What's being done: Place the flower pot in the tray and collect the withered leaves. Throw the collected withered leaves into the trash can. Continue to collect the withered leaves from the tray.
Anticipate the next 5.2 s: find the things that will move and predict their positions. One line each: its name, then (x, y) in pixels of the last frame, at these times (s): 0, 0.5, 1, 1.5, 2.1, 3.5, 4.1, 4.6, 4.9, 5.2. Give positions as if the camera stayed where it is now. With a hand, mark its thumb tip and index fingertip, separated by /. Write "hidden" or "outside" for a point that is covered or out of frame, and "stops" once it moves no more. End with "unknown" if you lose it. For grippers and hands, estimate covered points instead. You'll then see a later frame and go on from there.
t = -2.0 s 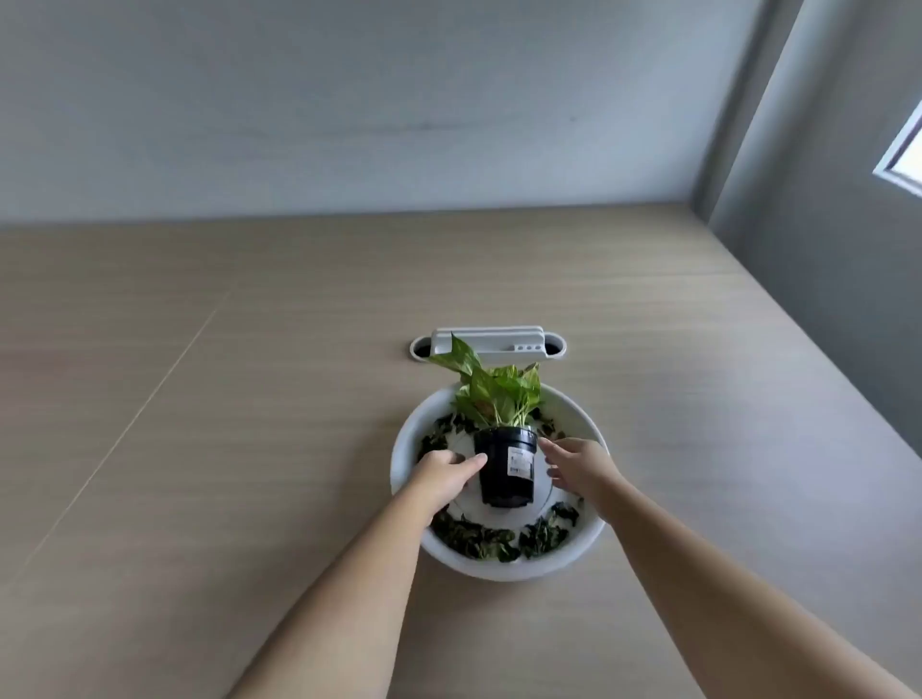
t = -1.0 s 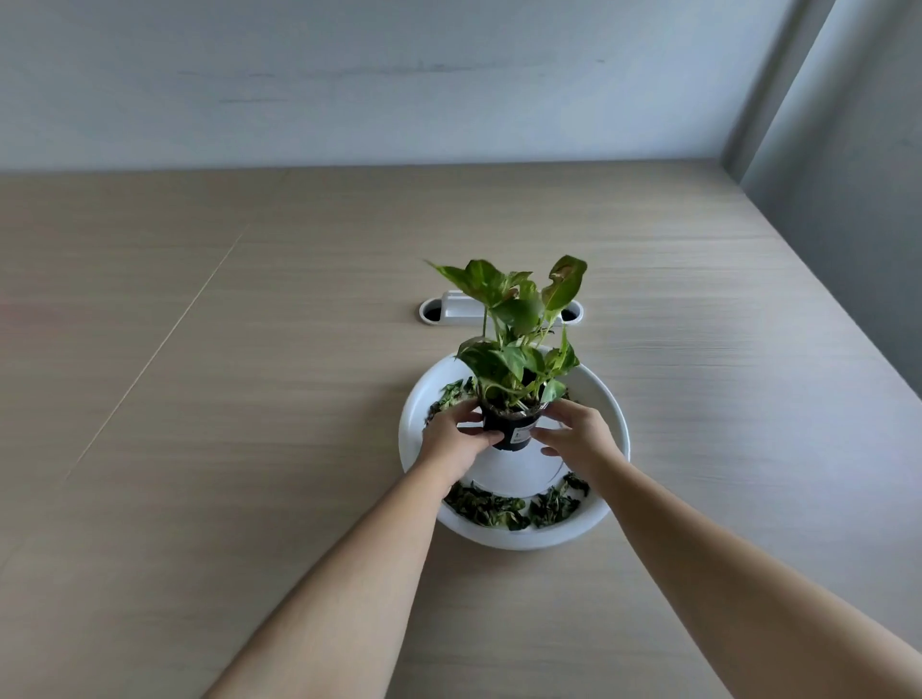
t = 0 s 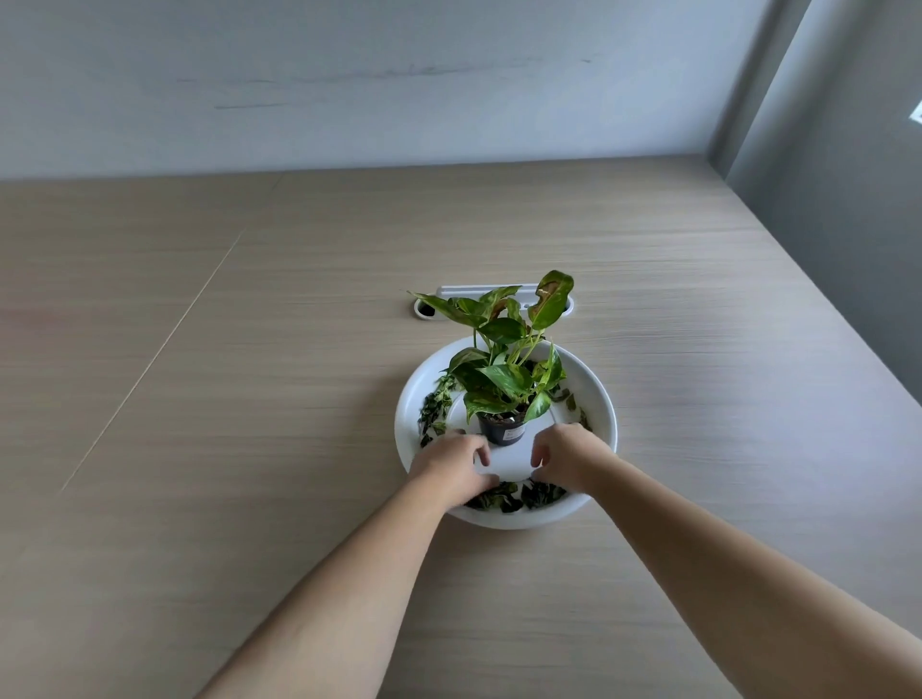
bunch of withered leaves: (490, 496) (486, 495) (483, 467) (897, 634) outside hidden hidden hidden hidden hidden
bunch of withered leaves: (540, 493) (530, 489) (540, 460) outside outside hidden hidden hidden hidden hidden
bunch of withered leaves: (431, 421) (431, 421) (431, 421) (431, 421) (431, 421) (431, 421) (449, 463) (464, 472) (469, 482) (462, 474)
left hand: (502, 478)/(486, 465) (465, 482)/(484, 483) (476, 462)/(481, 456) (852, 605)/(873, 607) outside outside/(916, 614) (451, 487)/(443, 464) (447, 472)/(452, 467) (446, 477)/(456, 484) (451, 473)/(460, 470)
right hand: (533, 474)/(533, 464) (545, 488)/(529, 492) (549, 470)/(542, 461) outside outside outside (537, 493)/(522, 488) (496, 502)/(500, 487) (513, 485)/(505, 492) (522, 482)/(508, 482)

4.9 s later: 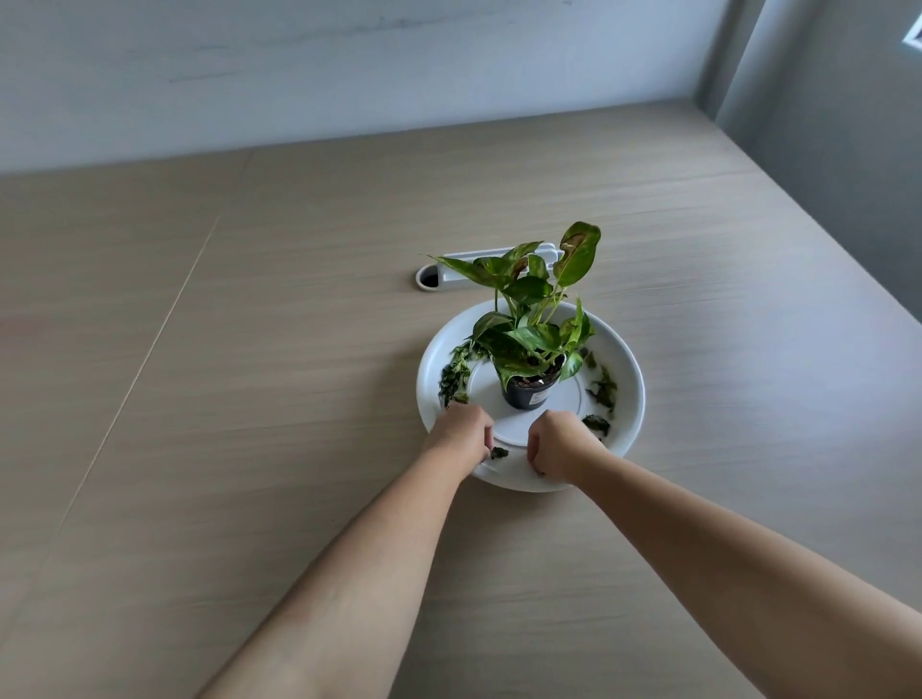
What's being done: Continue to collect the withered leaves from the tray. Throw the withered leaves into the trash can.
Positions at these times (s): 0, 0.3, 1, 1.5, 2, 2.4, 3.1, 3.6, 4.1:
bunch of withered leaves: (491, 451) (484, 443) (483, 436) (608, 468) outside hidden hidden hidden hidden
left hand: (476, 447)/(486, 453) (482, 442)/(490, 439) (489, 426)/(494, 426) (653, 493)/(658, 488) outside outside outside outside (497, 499)/(488, 471)
right hand: (546, 448)/(537, 456) (556, 443)/(542, 445) (569, 443)/(561, 441) (748, 504)/(740, 506) outside outside outside outside (626, 496)/(605, 485)

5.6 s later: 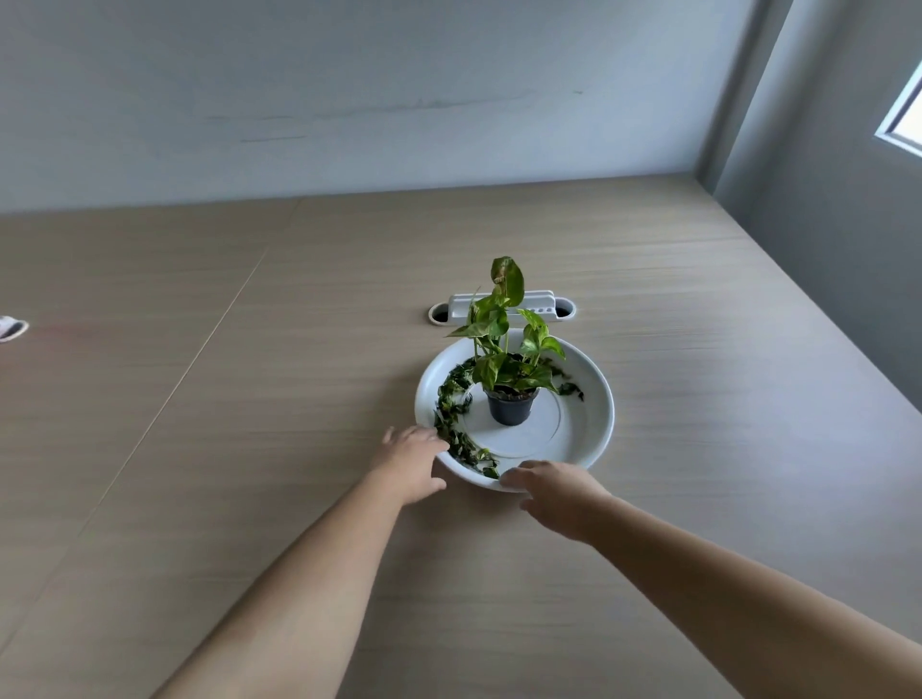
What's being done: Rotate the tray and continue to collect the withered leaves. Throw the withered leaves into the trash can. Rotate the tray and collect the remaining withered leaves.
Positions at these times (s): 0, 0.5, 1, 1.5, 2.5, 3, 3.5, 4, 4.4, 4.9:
bunch of withered leaves: (461, 445) (461, 445) (496, 478) (486, 481) outside outside outside hidden hidden hidden
bunch of withered leaves: (486, 464) (486, 464) (520, 474) (516, 476) outside outside outside hidden hidden hidden
left hand: (446, 479)/(450, 435) (496, 497)/(490, 487) (497, 485)/(493, 467) (470, 468)/(483, 470) outside outside outside outside outside (560, 520)/(557, 504)
right hand: (526, 499)/(501, 475) (606, 461)/(573, 456) (511, 484)/(518, 466) (535, 473)/(518, 477) outside outside outside outside outside (706, 529)/(685, 526)

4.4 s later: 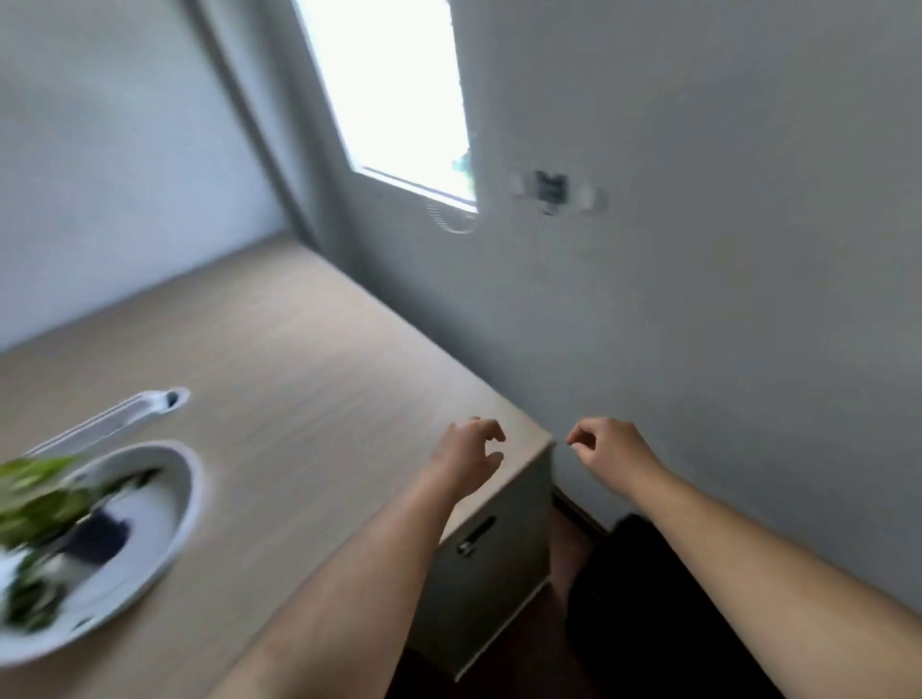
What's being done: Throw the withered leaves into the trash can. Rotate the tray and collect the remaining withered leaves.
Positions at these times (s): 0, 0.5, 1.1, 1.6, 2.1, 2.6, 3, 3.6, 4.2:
bunch of withered leaves: (32, 598) (32, 598) (32, 598) (32, 598) (32, 598) (32, 598) (125, 607) (92, 600) (255, 504)
bunch of withered leaves: hidden hidden hidden outside outside outside outside outside (141, 527)
left hand: (498, 453)/(502, 438) (84, 620)/(92, 605) (55, 651)/(56, 629) (35, 653)/(32, 634) (23, 663)/(25, 639) (51, 634)/(44, 620) (82, 624)/(82, 606) (23, 618)/(37, 609) (205, 519)/(225, 511)
right hand: (577, 445)/(569, 445) (204, 536)/(198, 543) (177, 543)/(160, 548) (154, 568)/(135, 572) (153, 545)/(161, 535) (153, 534)/(143, 555) (128, 593)/(123, 573) (122, 555)/(114, 564) (317, 487)/(298, 493)

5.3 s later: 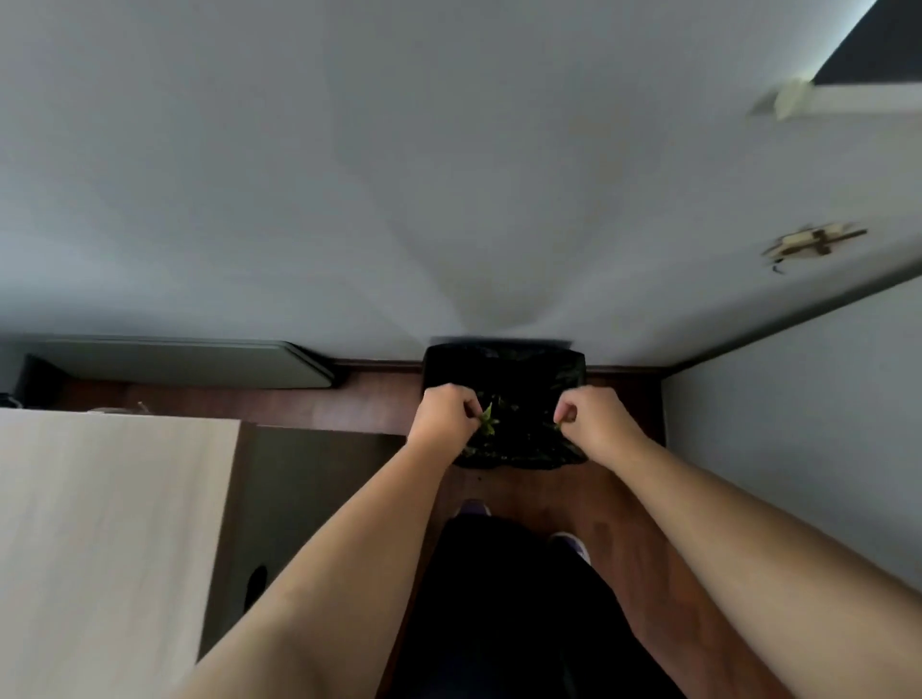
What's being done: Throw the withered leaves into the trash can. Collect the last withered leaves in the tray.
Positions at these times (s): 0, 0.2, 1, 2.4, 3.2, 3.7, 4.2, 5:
bunch of withered leaves: (487, 418) (496, 388) hidden hidden hidden hidden hidden hidden
bunch of withered leaves: (559, 424) (535, 390) hidden hidden hidden hidden hidden hidden
small bunch of withered leaves: outside outside outside outside outside outside outside (352, 473)
small bunch of withered leaves: hidden hidden hidden outside outside outside outside (466, 439)
left hand: (471, 419)/(478, 419) (488, 396)/(484, 389) (219, 585)/(224, 563) outside outside outside outside (335, 494)/(343, 481)
right hand: (570, 428)/(557, 428) (551, 404)/(543, 393) (330, 471)/(325, 478) outside outside outside outside (491, 429)/(470, 456)

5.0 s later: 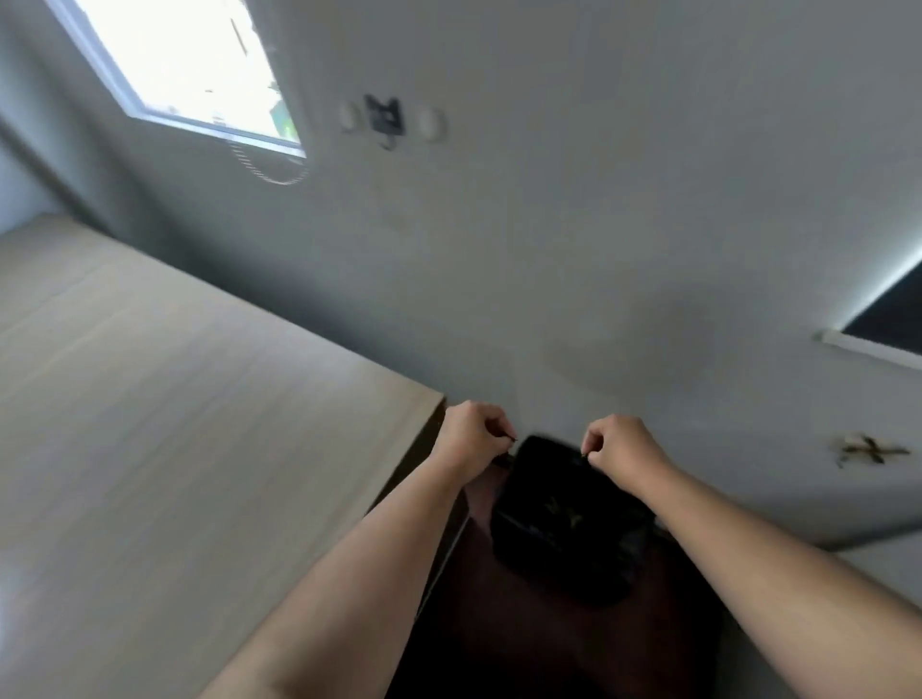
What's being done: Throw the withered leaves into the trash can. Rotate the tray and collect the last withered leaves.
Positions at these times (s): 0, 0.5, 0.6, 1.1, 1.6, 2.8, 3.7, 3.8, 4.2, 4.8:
small bunch of withered leaves: (510, 444) (566, 452) (573, 450) hidden hidden hidden hidden hidden hidden hidden
small bunch of withered leaves: (586, 454) (614, 495) (609, 490) hidden hidden hidden hidden hidden hidden hidden
left hand: (503, 445)/(510, 441) (552, 470)/(555, 470) (564, 465)/(565, 462) (558, 439)/(559, 431) (309, 461)/(310, 447) outside outside outside outside outside
right hand: (601, 459)/(589, 459) (622, 499)/(610, 497) (616, 490)/(609, 486) (626, 462)/(618, 462) (409, 421)/(403, 423) outside outside outside outside outside

